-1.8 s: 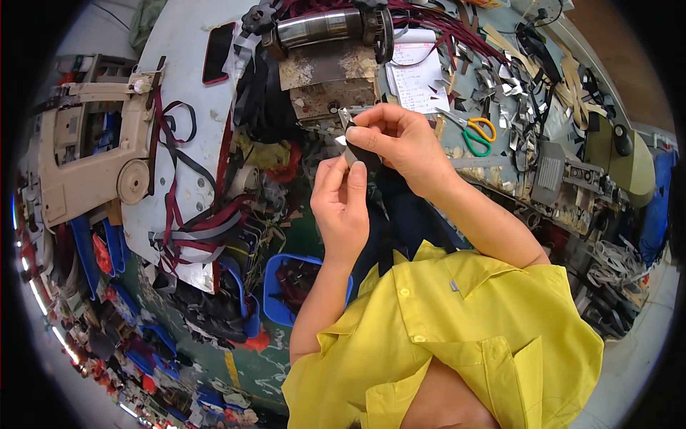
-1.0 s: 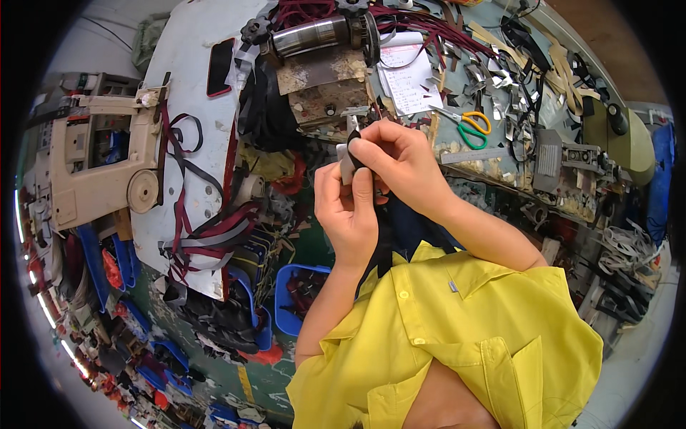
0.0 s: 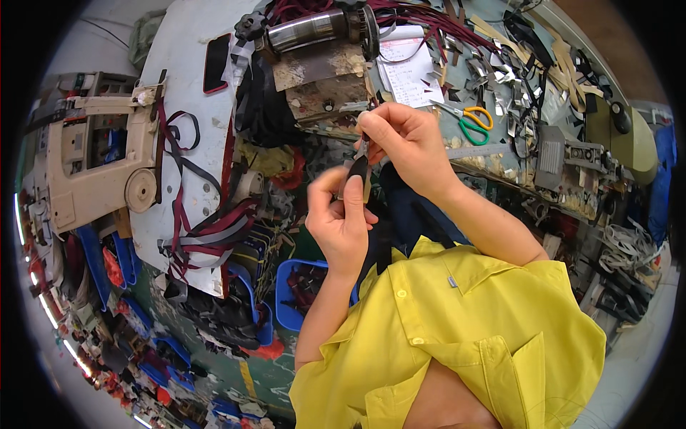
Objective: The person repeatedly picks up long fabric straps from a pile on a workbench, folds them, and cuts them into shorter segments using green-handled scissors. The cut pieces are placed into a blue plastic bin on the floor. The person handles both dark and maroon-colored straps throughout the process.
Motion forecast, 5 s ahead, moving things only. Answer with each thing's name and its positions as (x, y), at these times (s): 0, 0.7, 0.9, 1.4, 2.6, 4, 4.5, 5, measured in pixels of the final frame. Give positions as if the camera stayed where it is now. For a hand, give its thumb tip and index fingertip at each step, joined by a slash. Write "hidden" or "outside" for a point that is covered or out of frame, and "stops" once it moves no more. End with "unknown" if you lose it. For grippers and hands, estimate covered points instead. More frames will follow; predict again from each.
black and maroon strap: (358, 172) (319, 98) (328, 162) (332, 170) (329, 55) hidden outside outside
pile of thin maroon straps: (386, 16) (386, 16) (386, 16) (386, 16) (386, 16) (352, 19) (362, 23) (380, 8)
left hand: (356, 179)/(358, 184) (333, 139)/(348, 153) (348, 232)/(358, 238) (354, 262)/(364, 267) (313, 104)/(317, 111) outside unknown
right hand: (365, 118)/(362, 133) (401, 84)/(396, 88) (403, 41)/(400, 48) outside outside (392, 24)/(378, 10) (411, 19)/(409, 6) (311, 28)/(299, 25)

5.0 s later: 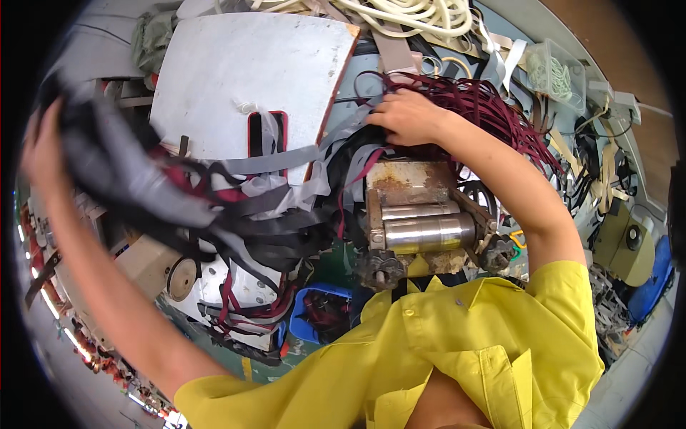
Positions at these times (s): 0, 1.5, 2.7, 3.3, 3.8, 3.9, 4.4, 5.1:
black and maroon strap: (348, 188) (348, 188) (327, 185) (446, 78) hidden hidden hidden hidden
tied bundle of black and grey straps: (338, 166) (311, 150) (221, 167) (233, 266) (258, 328) (259, 320) (265, 318) (345, 384)
right hand: (396, 130)/(381, 119) (405, 107)/(386, 72) (363, 180)/(361, 158) unknown

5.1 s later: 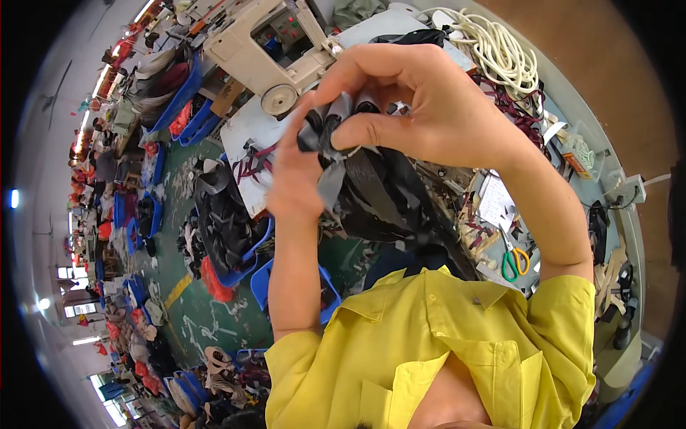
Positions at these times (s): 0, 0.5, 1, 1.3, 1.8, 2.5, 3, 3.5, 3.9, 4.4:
tied bundle of black and grey straps: (359, 166) (300, 160) (280, 164) (267, 169) (280, 146) (308, 138) (327, 131) (319, 123) (307, 126) (262, 132)
long black strap: hidden hidden hidden hidden hidden hidden hidden (311, 120) (290, 130) (297, 155)
left hand: (302, 166)/(314, 99) (250, 149)/(290, 128) (215, 165)/(278, 154) (200, 162)/(272, 143) (242, 135)/(263, 117) (276, 125)/(291, 115) (296, 106)/(303, 113) (290, 110)/(291, 109) (269, 113)/(274, 109) (225, 104)/(233, 99)
right hand: (342, 135)/(332, 101) (261, 128)/(245, 111) (253, 153)/(234, 136) (250, 144)/(250, 139) (264, 143)/(264, 121) (300, 123)/(290, 104) (311, 113)/(312, 110) (305, 130)/(317, 125) (292, 143)/(297, 136) (309, 169)/(317, 165)

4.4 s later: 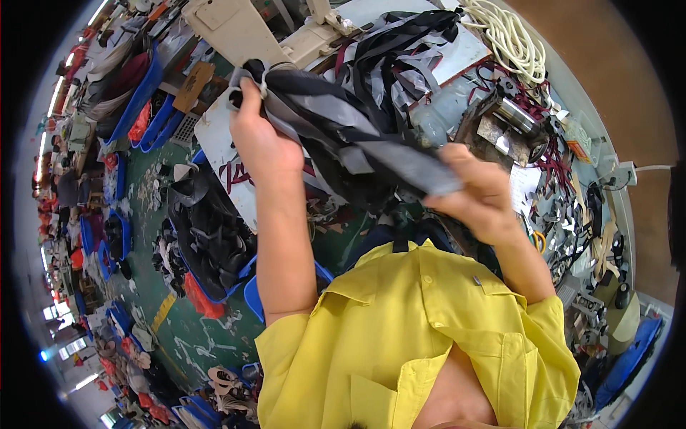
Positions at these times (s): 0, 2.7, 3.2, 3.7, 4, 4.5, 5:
tied bundle of black and grey straps: (316, 123) (272, 196) stops
long black strap: (413, 166) hidden (619, 210) (598, 250) (570, 332) outside outside
grey backing strip: hidden hidden (616, 135) (616, 210) (599, 304) outside (379, 327)
left hand: (250, 76)/(262, 70) (219, 88)/(210, 107) (603, 183)/(610, 161) (609, 275)/(617, 139) (584, 357)/(605, 242) outside (147, 426)/(134, 417)

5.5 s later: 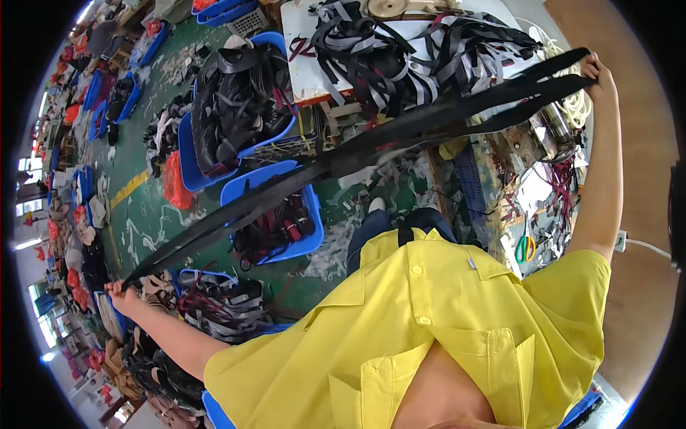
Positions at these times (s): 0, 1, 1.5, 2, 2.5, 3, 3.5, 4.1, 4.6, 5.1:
long black strap: (359, 150) (406, 132) (471, 131) (490, 125) (491, 129) (507, 120) (490, 125) (507, 149) (497, 159) (413, 79)
grey backing strip: hidden hidden (453, 102) (480, 115) (489, 127) (506, 117) (501, 138) (502, 150) (505, 151) (445, 206)
left hand: (111, 280)/(112, 279) (103, 304)/(116, 304) (466, 107)/(467, 109) (504, 127)/(503, 131) (483, 112)/(498, 122) (499, 125)/(507, 132) (490, 111)/(498, 122) (500, 138)/(502, 151) (495, 147)/(486, 161) outside
right hand: (598, 52)/(594, 53) (521, 28)/(525, 40) (462, 97)/(467, 107) (497, 113)/(501, 109) (502, 143)/(508, 135) (507, 135)/(514, 134) (508, 147)/(508, 145) (526, 163)/(521, 163) (514, 168)/(509, 167) (481, 245)/(485, 245)

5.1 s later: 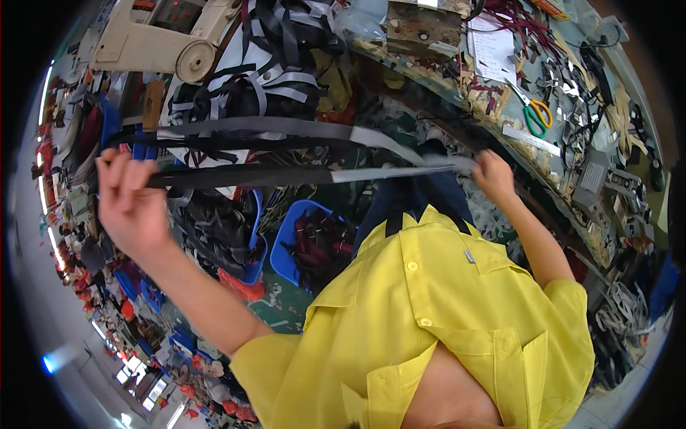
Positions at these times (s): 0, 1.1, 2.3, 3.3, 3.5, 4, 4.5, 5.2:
long black strap: (220, 175) (229, 192) (376, 148) (313, 143) (311, 150) (399, 175) (328, 111) (397, 113)
left hand: (98, 164)/(105, 157) (137, 163)/(157, 131) (273, 299)/(281, 303) (273, 128)/(317, 115) (231, 143)/(254, 128) (192, 158)/(207, 138) (287, 86)/(321, 59) (367, 138)/(388, 137)
right hand: (479, 167)/(483, 163) (576, 207)/(577, 196) (452, 31)/(422, 29) (323, 136)/(311, 148) (362, 94)/(343, 107) (566, 49)/(537, 34) (339, 113)/(304, 73) (425, 72)/(408, 71)

